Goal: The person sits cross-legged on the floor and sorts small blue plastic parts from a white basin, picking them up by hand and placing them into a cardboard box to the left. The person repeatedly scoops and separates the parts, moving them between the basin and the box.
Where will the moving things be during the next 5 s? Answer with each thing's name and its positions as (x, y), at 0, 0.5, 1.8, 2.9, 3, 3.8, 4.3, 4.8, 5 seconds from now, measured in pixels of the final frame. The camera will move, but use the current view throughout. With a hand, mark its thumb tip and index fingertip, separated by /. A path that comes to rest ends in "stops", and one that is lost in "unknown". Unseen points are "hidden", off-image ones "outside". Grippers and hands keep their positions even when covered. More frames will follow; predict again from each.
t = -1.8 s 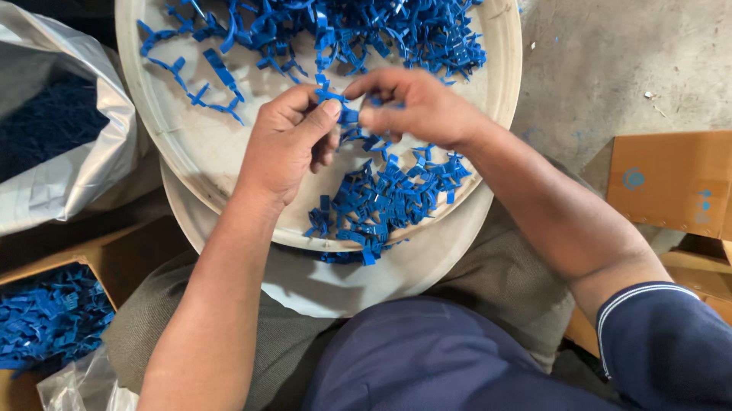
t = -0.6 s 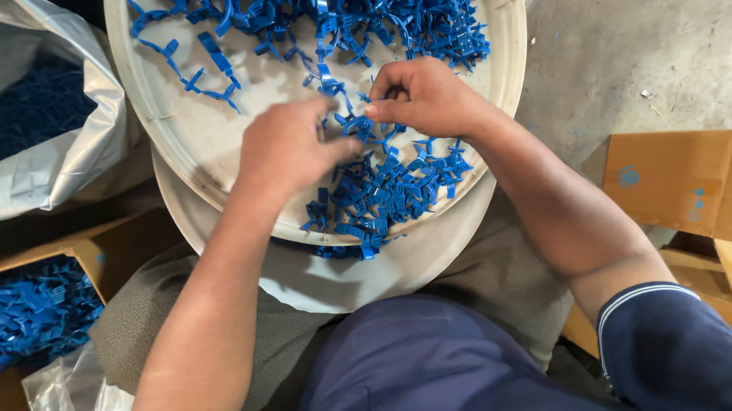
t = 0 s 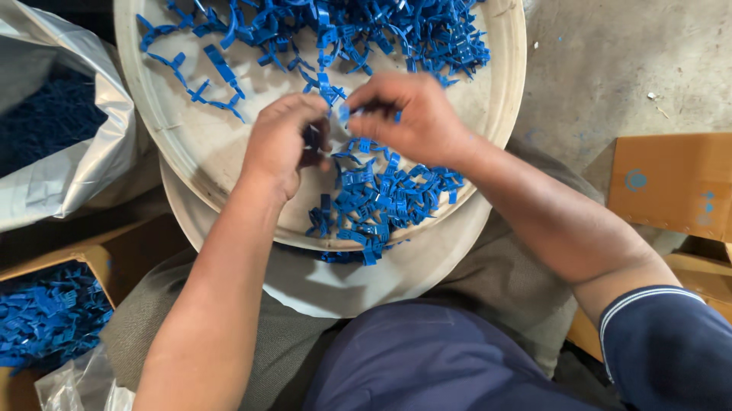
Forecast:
branched blue plastic runner: (333, 105) (329, 102) (340, 107) (330, 119) (335, 119) (350, 134) (310, 119) (325, 99) (324, 110)
left hand: (320, 100)/(328, 104) (313, 97)/(307, 105) (346, 133)/(339, 149) (323, 109)/(321, 123) (327, 114)/(327, 131) (355, 149)/(352, 158) (307, 88)/(295, 99) (313, 92)/(317, 123) (326, 103)/(321, 121)
right hand: (355, 122)/(353, 104) (352, 124)/(355, 88) (356, 109)/(362, 111) (364, 130)/(357, 127) (400, 86)/(385, 90) (362, 145)/(361, 135) (354, 115)/(333, 107) (370, 106)/(356, 82) (367, 122)/(353, 103)

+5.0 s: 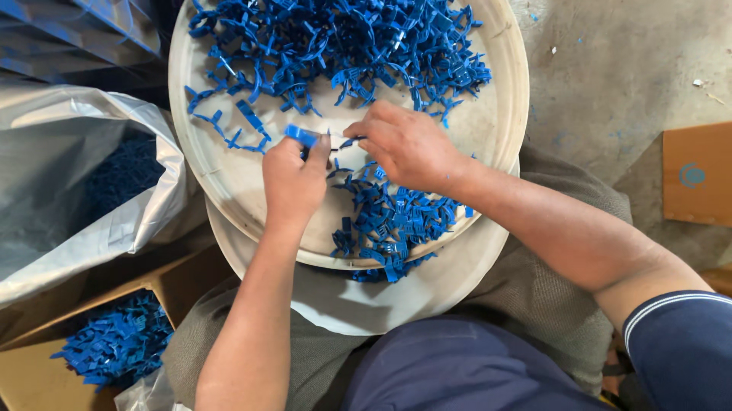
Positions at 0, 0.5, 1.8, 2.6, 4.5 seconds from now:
branched blue plastic runner: (328, 143) (327, 135) (323, 130) (344, 146) hidden
left hand: (331, 136)/(328, 151) (332, 138)/(333, 142) (330, 134)/(332, 136) (350, 152)/(342, 150) (185, 147)/(167, 132)
right hand: (367, 149)/(352, 134) (365, 139)/(359, 128) (368, 128)/(349, 125) (363, 135)/(342, 127) (385, 150)/(395, 138)

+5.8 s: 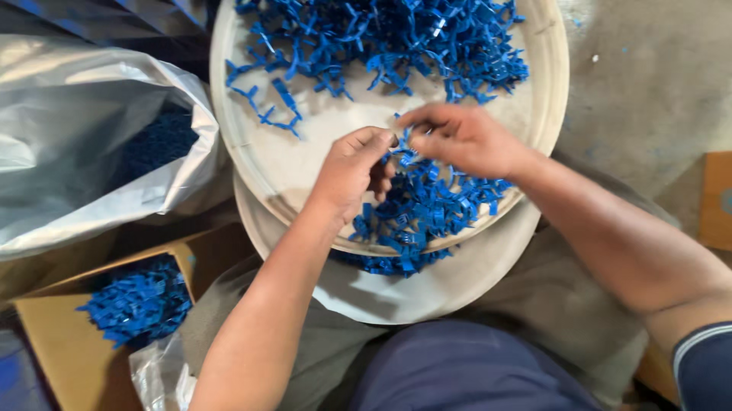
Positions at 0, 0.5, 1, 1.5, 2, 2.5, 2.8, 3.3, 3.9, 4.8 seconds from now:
round white tray: (389, 94) (389, 94) (389, 94) (389, 94) (389, 94) (389, 94) (389, 94) (389, 94) (389, 94) (339, 109)
curved blue plastic runner: (269, 111) (269, 111) (283, 105) (380, 153) (387, 150) (407, 149) (395, 155) (379, 142) (172, 84) hidden
left hand: (380, 132)/(390, 140) (164, 117)/(116, 96) (298, 120)/(281, 116) (376, 185)/(368, 174) (387, 185)/(383, 172) (399, 176)/(389, 172) (398, 168)/(388, 172) (371, 129)/(366, 131) (211, 61)/(199, 63) (330, 176)/(306, 130)
right hand: (413, 143)/(401, 125) (395, 177)/(396, 150) (397, 184)/(397, 158) (383, 156)/(367, 124) (389, 147)/(372, 131) (403, 123)/(400, 127) (389, 143)/(408, 134) (392, 159)/(394, 157) (405, 197)/(409, 176) (491, 144)/(487, 101)

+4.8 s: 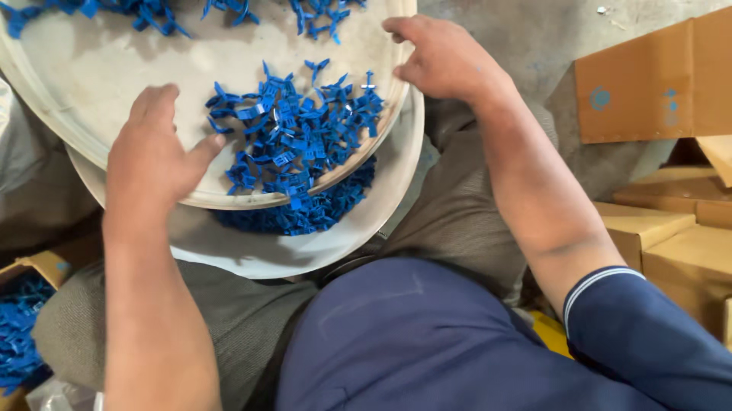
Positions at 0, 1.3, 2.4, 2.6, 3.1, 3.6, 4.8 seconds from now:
round white tray: (200, 57) (241, 21) stops
pile of small blue plastic clips: (295, 135) (295, 135) (304, 133) (296, 134) (309, 182) (320, 194) (320, 194)
small bunch of blue plastic clips: hidden hidden hidden hidden hidden (274, 89) (306, 172)
left hand: (222, 143)/(175, 91) (264, 158)/(247, 150) (308, 189)/(265, 118) (303, 170)/(276, 115) (296, 182)/(301, 152) (258, 163)/(239, 132) (300, 184)/(303, 154)
right hand: (398, 82)/(386, 32) (13, 160)/outside (336, 159)/(312, 96) (325, 167)/(299, 115) (349, 208)/(310, 160) (364, 191)/(332, 158) (325, 188)/(304, 149)

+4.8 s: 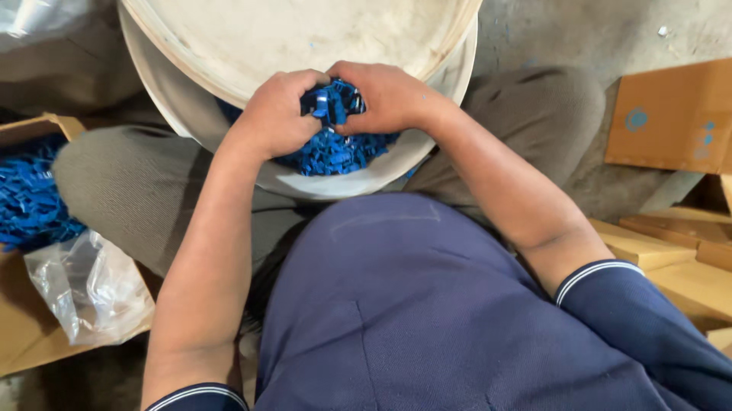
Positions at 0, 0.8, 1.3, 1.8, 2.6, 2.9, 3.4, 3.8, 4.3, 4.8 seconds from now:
a few blue plastic clips: hidden hidden hidden hidden (401, 0) (439, 5) (399, 21) (406, 25) (385, 66) (415, 35)
cross-shaped blue plastic piece: hidden hidden hidden hidden (280, 36) (266, 1) (287, 14) (287, 14) (313, 44) outside
left hand: (319, 117)/(328, 85) (239, 69)/(224, 47) (244, 74)/(184, 41) (267, 82)/(211, 36) (272, 48)/(269, 30) (275, 15)/(273, 3) (268, 27)/(277, 31) (273, 16)/(275, 12) (302, 46)/(298, 48) outside
right hand: (344, 128)/(330, 80) (322, 84)/(316, 65) outside (346, 29)/outside outside outside (381, 22)/(390, 8) (419, 11)/(407, 7) (380, 53)/(375, 49) (427, 22)/(416, 19)

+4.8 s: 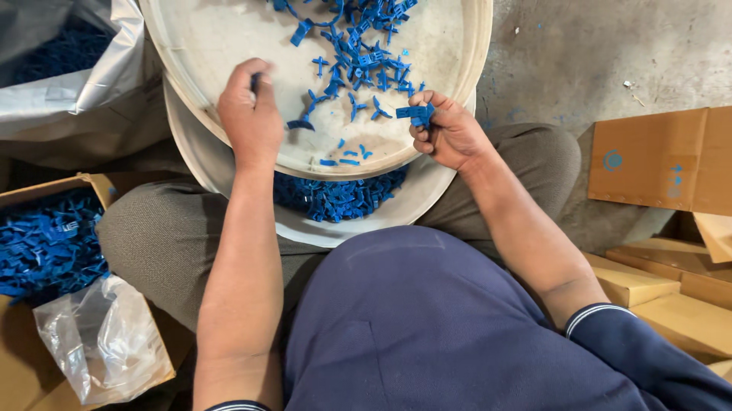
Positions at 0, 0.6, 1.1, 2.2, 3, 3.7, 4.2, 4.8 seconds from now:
a few blue plastic clips: (416, 114) (385, 190) hidden hidden hidden hidden hidden hidden
cross-shaped blue plastic piece: (256, 80) (228, 86) stops
handful of blue plastic clips: hidden hidden (304, 103) (313, 126) (301, 109) (317, 126) (313, 125) (302, 120)
left hand: (268, 75)/(267, 63) (321, 136)/(326, 103) (311, 104)/(312, 92) (314, 95)/(315, 89) (273, 76)/(295, 81) (292, 93)/(321, 76) (304, 85)/(313, 82) (282, 76)/(290, 79)
right hand: (426, 105)/(418, 102) (389, 185)/(379, 178) (350, 115)/(362, 103) (388, 100)/(391, 89) (364, 127)/(377, 105) (387, 121)/(393, 115) (402, 77)/(410, 74) (387, 86)/(381, 82)

